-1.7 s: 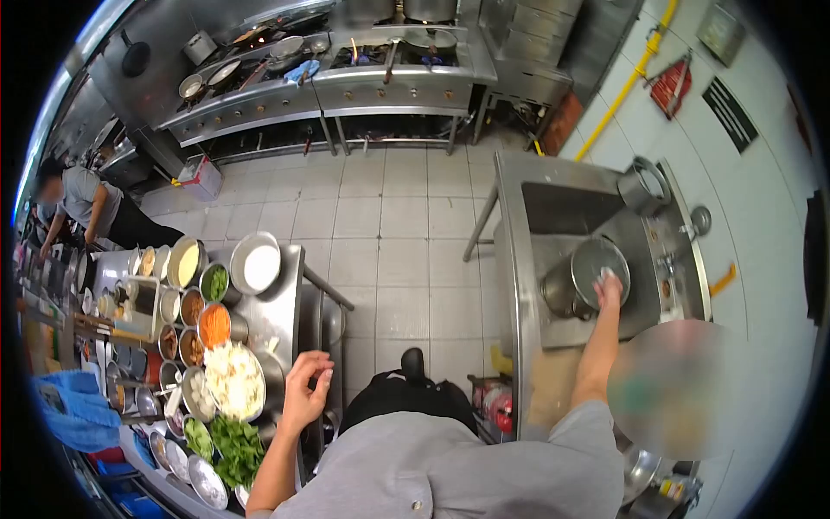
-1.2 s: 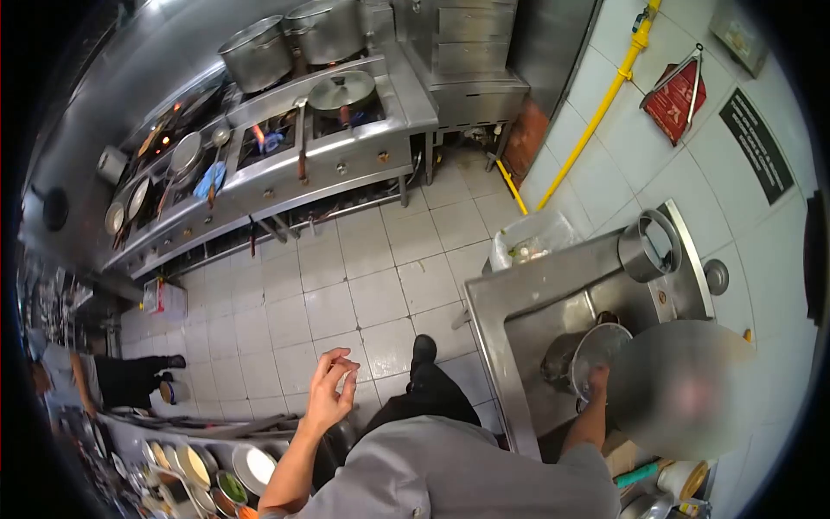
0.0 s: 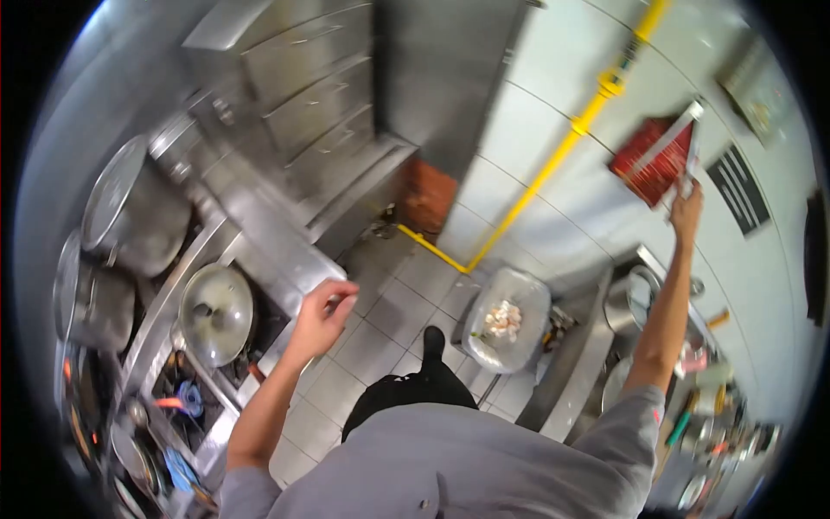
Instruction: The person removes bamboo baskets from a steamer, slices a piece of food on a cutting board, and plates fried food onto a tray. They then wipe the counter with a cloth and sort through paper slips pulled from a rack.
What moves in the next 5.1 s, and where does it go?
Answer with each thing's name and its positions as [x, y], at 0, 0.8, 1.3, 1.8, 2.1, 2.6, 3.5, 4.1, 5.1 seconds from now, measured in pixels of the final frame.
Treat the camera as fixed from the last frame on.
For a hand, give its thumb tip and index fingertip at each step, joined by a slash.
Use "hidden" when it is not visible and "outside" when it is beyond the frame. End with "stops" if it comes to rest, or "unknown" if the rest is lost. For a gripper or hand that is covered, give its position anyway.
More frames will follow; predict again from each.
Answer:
metal tongs: [677, 149] [620, 166] [586, 201] [549, 177] [553, 177] [552, 152] [410, 169] [323, 105] [326, 73]
steel steamer drawer with dumplings: [319, 106] [322, 107] [333, 110] [392, 143] [406, 149] [412, 154] stops
left hand: [351, 301]/[355, 293] [321, 97]/[325, 99] [326, 105]/[335, 104] [394, 135]/[402, 133] [410, 142]/[417, 140] [417, 149]/[424, 145] [422, 170]/[416, 151] [349, 233]/[348, 223] [350, 312]/[352, 304]
right hand: [679, 181]/[690, 177] [613, 171]/[615, 153] [600, 203]/[587, 184] [570, 164]/[563, 160] [576, 161]/[571, 164] [580, 128]/[577, 136] [514, 152]/[488, 150] [363, 105]/[366, 86] [341, 70]/[345, 62]

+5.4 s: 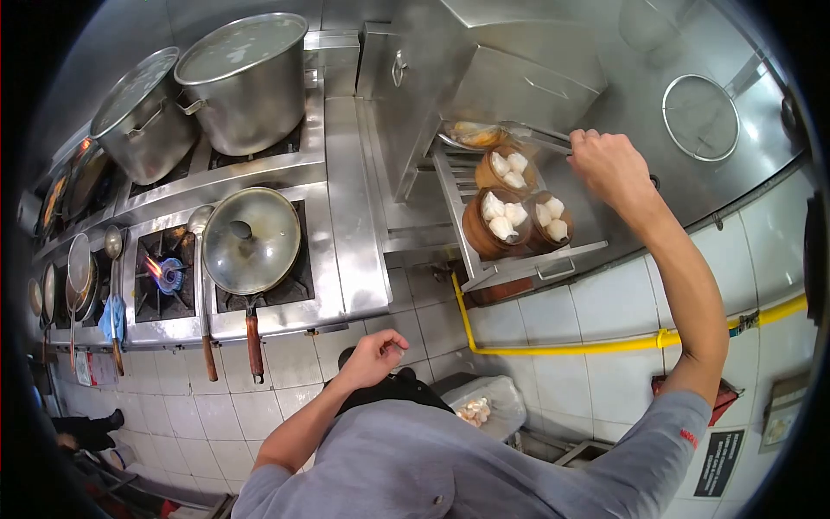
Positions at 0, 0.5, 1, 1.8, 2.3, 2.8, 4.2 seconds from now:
metal tongs: [560, 143] [557, 140] [387, 228] [657, 392] [607, 426] [658, 422] [649, 183]
steel steamer drawer with dumplings: [536, 263] [536, 263] [536, 263] [536, 263] [531, 260] [521, 223] [529, 241]
plastic-wrapped piece of browned meat: [476, 132] [469, 146] [349, 240] [360, 255] stops
left hand: [396, 356]/[403, 349] [401, 358]/[408, 354] [397, 367]/[402, 360] [537, 307]/[537, 301] [545, 270]/[552, 279] [534, 232]/[539, 242] [538, 240]/[544, 245]
right hand: [585, 156]/[589, 148] [594, 167]/[611, 153] [416, 228]/[417, 227] [645, 429]/[668, 396] [613, 447]/[618, 439] [682, 437]/[689, 437] [662, 159]/[656, 162]

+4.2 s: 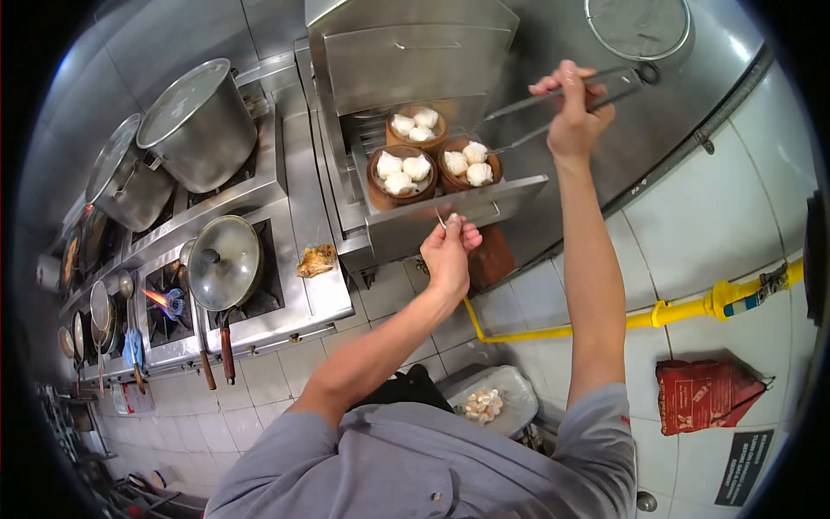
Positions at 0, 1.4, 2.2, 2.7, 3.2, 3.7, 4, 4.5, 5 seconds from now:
metal tongs: [558, 104] [518, 67] [689, 416] outside hidden hidden hidden hidden hidden
steel steamer drawer with dumplings: [455, 217] [467, 235] [475, 257] stops
light bamboo basket of dumplings: [416, 128] [438, 126] [583, 333] [597, 517] outside outside outside outside outside
dark bamboo basket of dumplings: [469, 166] [509, 149] [594, 444] outside outside outside outside outside outside
left hand: [453, 215]/[464, 219] [464, 244]/[474, 243] [467, 238]/[478, 242] [460, 343]/[465, 338] [471, 419]/[474, 416] [485, 452]/[485, 449] [471, 468]/[471, 462] [449, 421]/[445, 415] [443, 407]/[436, 405]
right hand: [565, 65]/[558, 73] [508, 30]/[512, 49] [744, 377]/[713, 397] unknown

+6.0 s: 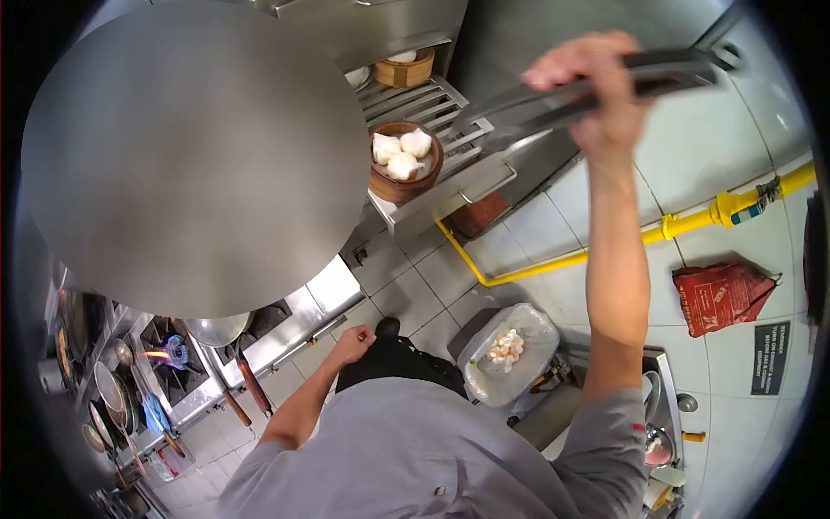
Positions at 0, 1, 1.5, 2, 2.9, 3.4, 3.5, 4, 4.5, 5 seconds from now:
metal tongs: [597, 93] [768, 289] outside outside hidden hidden hidden [668, 401] [652, 372] [646, 368]
steel steamer drawer with dumplings: [469, 188] [467, 190] [414, 96] [402, 94] [377, 89] stops
steel steamer drawer with assorted dim sum: hidden hidden hidden hidden [419, 152] [387, 137] [386, 135] [421, 180] [457, 220] [456, 220]
dark bamboo basket of dumplings: [402, 160] [680, 203] [610, 492] outside hidden hidden hidden hidden hidden hidden
left hand: [374, 337]/[370, 338] [499, 187]/[514, 198] [409, 84]/[420, 91] [423, 91]/[417, 99] [436, 243]/[434, 245] [375, 130]/[380, 131] [373, 130]/[379, 130] [414, 188]/[422, 186] [453, 234]/[459, 231] [419, 292]/[415, 285]

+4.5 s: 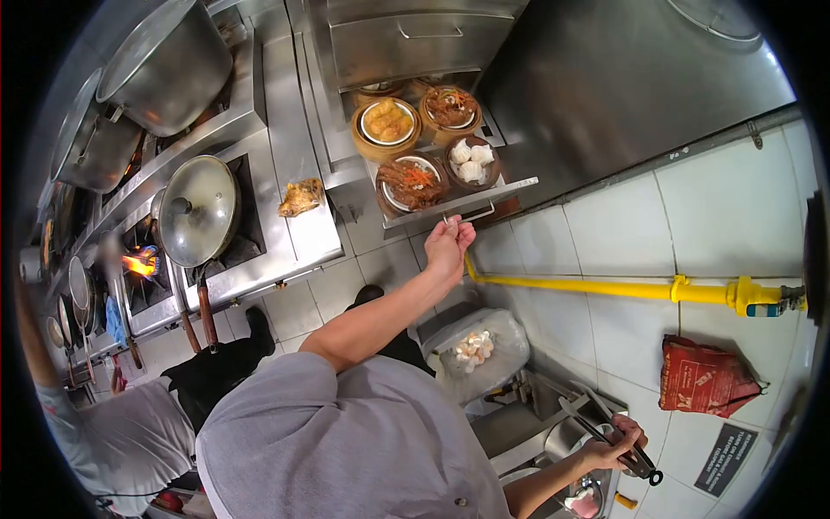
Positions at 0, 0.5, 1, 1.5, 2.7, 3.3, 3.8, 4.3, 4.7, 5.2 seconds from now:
metal tongs: [610, 436] [605, 428] [600, 407] [575, 392] [699, 475] [732, 392] [725, 393] [725, 393] [725, 393] hidden
steel steamer drawer with assorted dim sum: [460, 205] [460, 204] [460, 204] [460, 204] [396, 107] [407, 101] [407, 101] [407, 101] hidden hidden
plastic-wrapped piece of browned meat: [300, 197] [300, 197] [300, 197] [300, 197] [300, 197] [300, 197] [296, 195] [307, 189] [462, 504] outside
left hand: [451, 218]/[459, 217] [397, 268]/[395, 259] [340, 223]/[335, 218] [439, 257]/[445, 263] [423, 94]/[432, 100] [417, 244]/[416, 242] [314, 202]/[319, 194] [303, 198]/[304, 190] outside outside
right hand: [640, 432]/[628, 431] [634, 426]/[622, 426] [626, 405]/[615, 406] [600, 390]/[590, 387] [721, 484]/[724, 477] [749, 395]/[755, 390] [667, 424]/[682, 432] outside outside outside

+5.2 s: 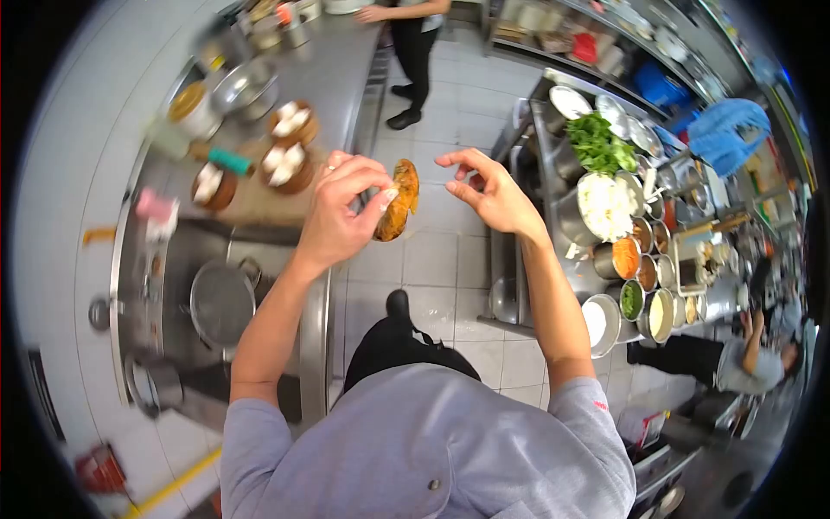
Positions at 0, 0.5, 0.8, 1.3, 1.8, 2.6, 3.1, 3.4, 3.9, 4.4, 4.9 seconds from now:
plastic-wrapped piece of browned meat: [398, 200] [527, 40] [541, 7] outside [611, 19] [653, 70] [688, 100] [703, 116] [726, 150] [732, 168] [728, 169]
left hand: [386, 193]/[384, 188] [529, 28]/[530, 24] outside outside [606, 13]/[608, 13] [651, 68]/[651, 68] [685, 96]/[686, 96] [701, 112]/[702, 113] [725, 147]/[725, 148] [734, 168]/[734, 168] [730, 171]/[731, 172]
right hand: [449, 187]/[442, 162] [535, 59]/[536, 55] [539, 24]/[538, 22] [572, 7]/[571, 12] [616, 28]/[616, 31] [669, 135]/[674, 141] [714, 160]/[716, 162] [720, 183]/[723, 186] [718, 179]/[719, 180] [715, 163]/[716, 165] [658, 119]/[656, 121]

